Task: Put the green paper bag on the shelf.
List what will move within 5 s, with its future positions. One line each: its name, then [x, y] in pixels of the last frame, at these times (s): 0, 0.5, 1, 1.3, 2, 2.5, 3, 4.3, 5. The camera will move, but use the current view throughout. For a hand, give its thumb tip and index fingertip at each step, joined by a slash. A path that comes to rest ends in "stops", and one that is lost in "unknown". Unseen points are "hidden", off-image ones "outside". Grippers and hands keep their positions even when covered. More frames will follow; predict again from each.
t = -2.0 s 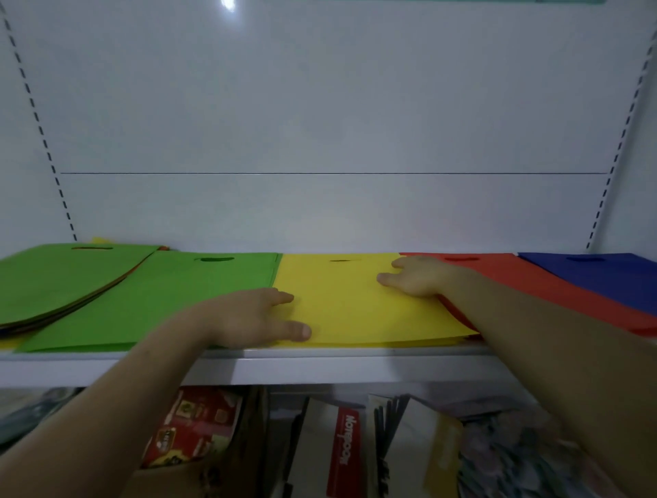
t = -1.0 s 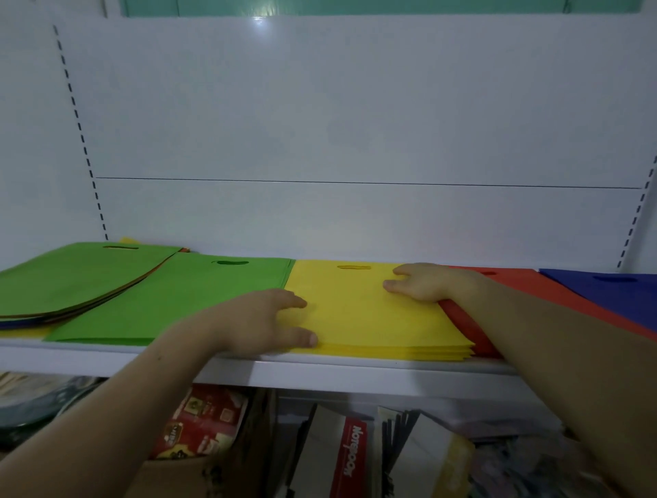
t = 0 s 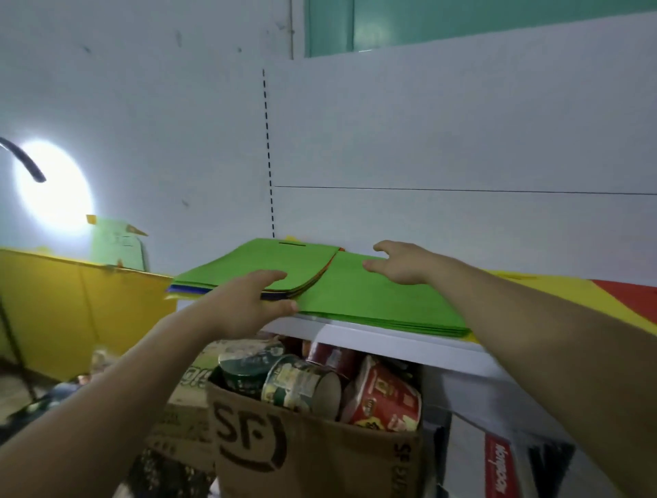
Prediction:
green bag with cut-out handle: [265, 263] [265, 263] [265, 263] [273, 272] [270, 256] [249, 213] [266, 216] [383, 287] [389, 287]
left hand: [300, 302]/[288, 266] [208, 281]/[204, 257] [225, 264]/[226, 251] [230, 270]/[228, 261] [228, 269]/[224, 261] [200, 248]/[201, 220] [210, 248]/[209, 215] [323, 318]/[324, 289] [328, 306]/[329, 286]
right hand: [361, 260]/[374, 244] [285, 257]/[305, 243] [296, 255]/[322, 257] [301, 256]/[321, 251] [309, 227]/[311, 224] [306, 180]/[305, 173] [337, 199]/[349, 182] [433, 265]/[447, 245] [405, 275]/[419, 272]

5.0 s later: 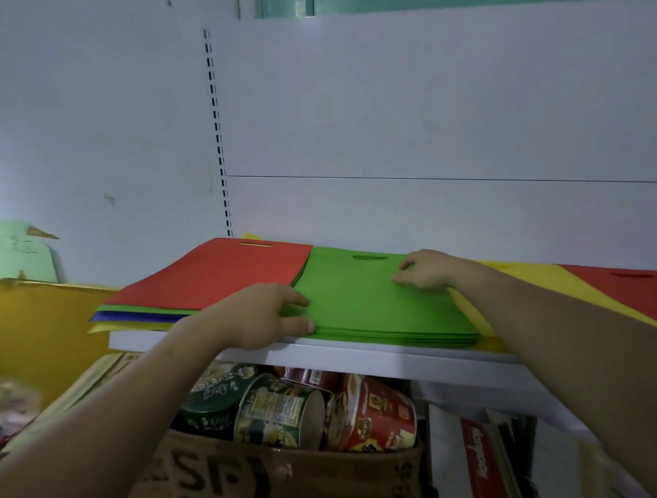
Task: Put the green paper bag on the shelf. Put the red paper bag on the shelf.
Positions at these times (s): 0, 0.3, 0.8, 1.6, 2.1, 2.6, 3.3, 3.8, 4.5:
green bag with cut-out handle: [378, 292] [350, 288] stops
red bag with cut-out handle: [221, 274] [221, 274] [221, 274] [250, 277] [251, 269] [247, 227] [350, 277] outside outside
left hand: [315, 323]/[309, 296] [278, 301]/[274, 275] [149, 293]/[151, 269] [154, 290]/[161, 276] [156, 290]/[162, 276] [136, 273]/[144, 251] [187, 331]/[189, 298] outside outside
right hand: [390, 275]/[400, 268] [353, 259]/[364, 244] [254, 259]/[279, 242] [268, 269]/[298, 255] [291, 248]/[298, 249] [285, 210]/[281, 209] [448, 348]/[440, 346] unknown

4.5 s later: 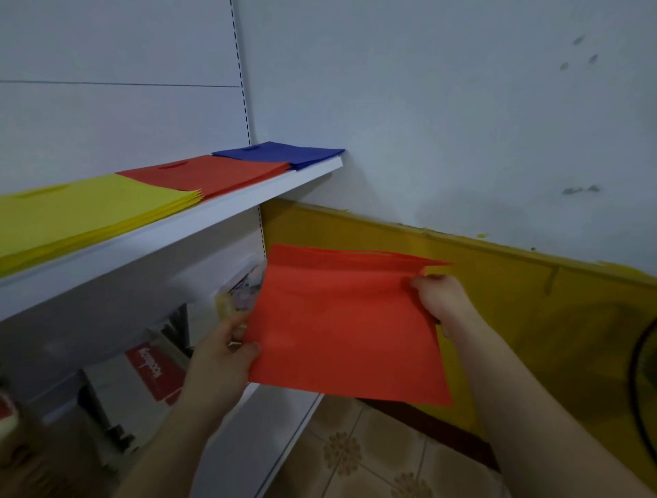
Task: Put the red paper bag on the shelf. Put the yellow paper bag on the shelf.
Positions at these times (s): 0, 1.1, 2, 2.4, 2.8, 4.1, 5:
red bag with cut-out handle: [347, 320] [278, 183] [194, 198] [186, 198] [165, 186] stops
left hand: [256, 342]/[266, 309] [249, 191]/[239, 168] [239, 185]/[186, 185] [225, 190]/[188, 181] [225, 181]/[181, 175] unknown
right hand: [408, 279]/[407, 290] [332, 141]/[330, 152] [232, 150]/[235, 145] [234, 163]/[233, 165] [218, 159]/[216, 157] outside outside

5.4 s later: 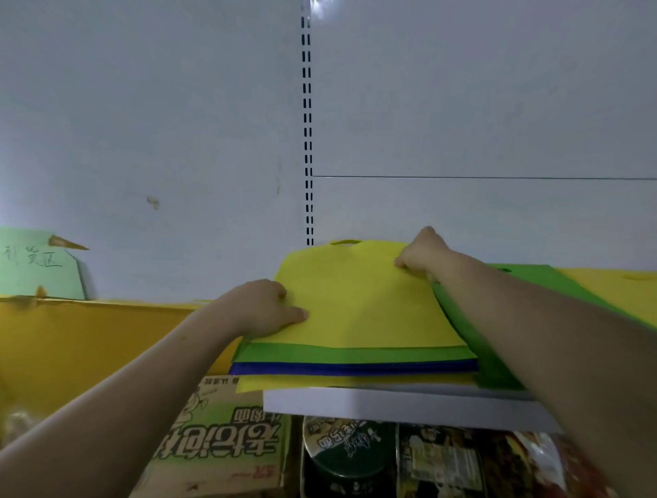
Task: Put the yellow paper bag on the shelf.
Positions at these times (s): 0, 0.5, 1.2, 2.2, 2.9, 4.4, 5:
yellow bag with cut-out handle: [351, 296] [359, 264] [426, 243] outside outside [615, 319] [587, 292]
left hand: [309, 308]/[285, 286] [302, 303]/[276, 271] [318, 257]/[316, 213] outside outside outside [645, 370]/[572, 309]
right hand: [397, 262]/[419, 242] [398, 214]/[396, 213] [548, 186]/[553, 179] unknown

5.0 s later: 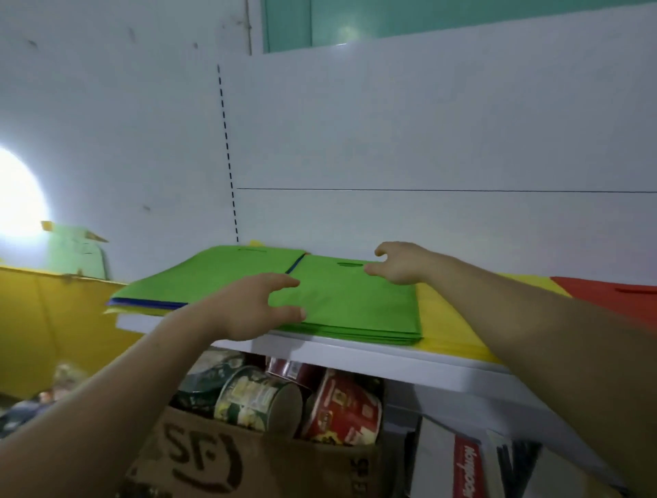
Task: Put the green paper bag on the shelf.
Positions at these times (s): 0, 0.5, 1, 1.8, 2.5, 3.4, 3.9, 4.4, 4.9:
green bag with cut-out handle: [210, 274] [210, 274] [210, 274] [219, 270] [188, 241] [233, 230] [391, 270] [343, 262] [337, 278]
left hand: [307, 309]/[303, 275] [143, 298]/[147, 270] [172, 270]/[176, 258] [184, 281]/[179, 272] [160, 276]/[158, 253] [182, 259]/[184, 220] [299, 289]/[302, 245] [268, 267]/[276, 242] [279, 287]/[277, 283]
right hand: [361, 265]/[376, 249] [240, 266]/[264, 252] [257, 258]/[287, 257] [266, 242]/[286, 240] [238, 206]/[245, 192] [336, 201]/[338, 192] [536, 242]/[549, 215] [430, 228]/[447, 206] [396, 244]/[411, 228]

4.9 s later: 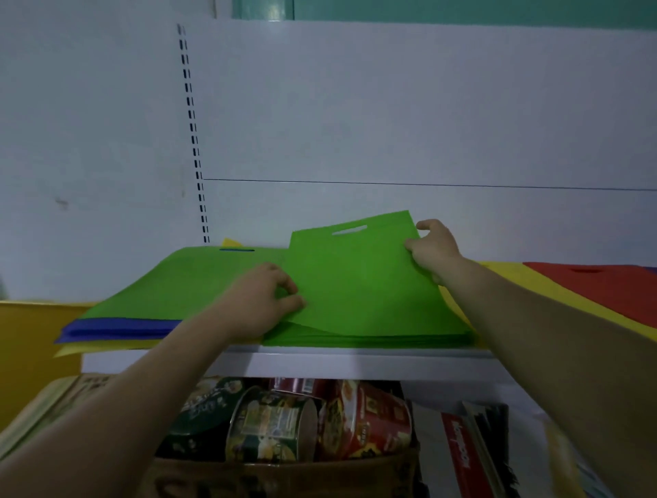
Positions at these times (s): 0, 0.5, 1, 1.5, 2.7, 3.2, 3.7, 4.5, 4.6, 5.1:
green bag with cut-out handle: [361, 280] [366, 296] [359, 294] [359, 294] [359, 294] [359, 294] [359, 294] [359, 294] [359, 294] hidden
green bag with cut-out handle: [190, 283] [190, 283] [190, 283] [190, 283] [242, 284] [242, 280] [237, 229] [306, 249] [323, 246] [353, 276]
left hand: [305, 297]/[295, 291] [321, 336]/[309, 305] [318, 315]/[307, 290] [252, 307]/[238, 279] [134, 301]/[133, 285] [139, 304]/[138, 288] [122, 280]/[108, 248] [179, 272]/[191, 234] [206, 269]/[216, 231] [272, 294]/[278, 263]
right hand: [408, 240]/[418, 223] [386, 286]/[392, 277] [378, 275]/[385, 265] [310, 265]/[318, 246] [242, 284]/[276, 268] [277, 262]/[278, 260] [253, 225]/[251, 214] [357, 200]/[361, 197] [377, 199]/[381, 196] [405, 232]/[410, 229]

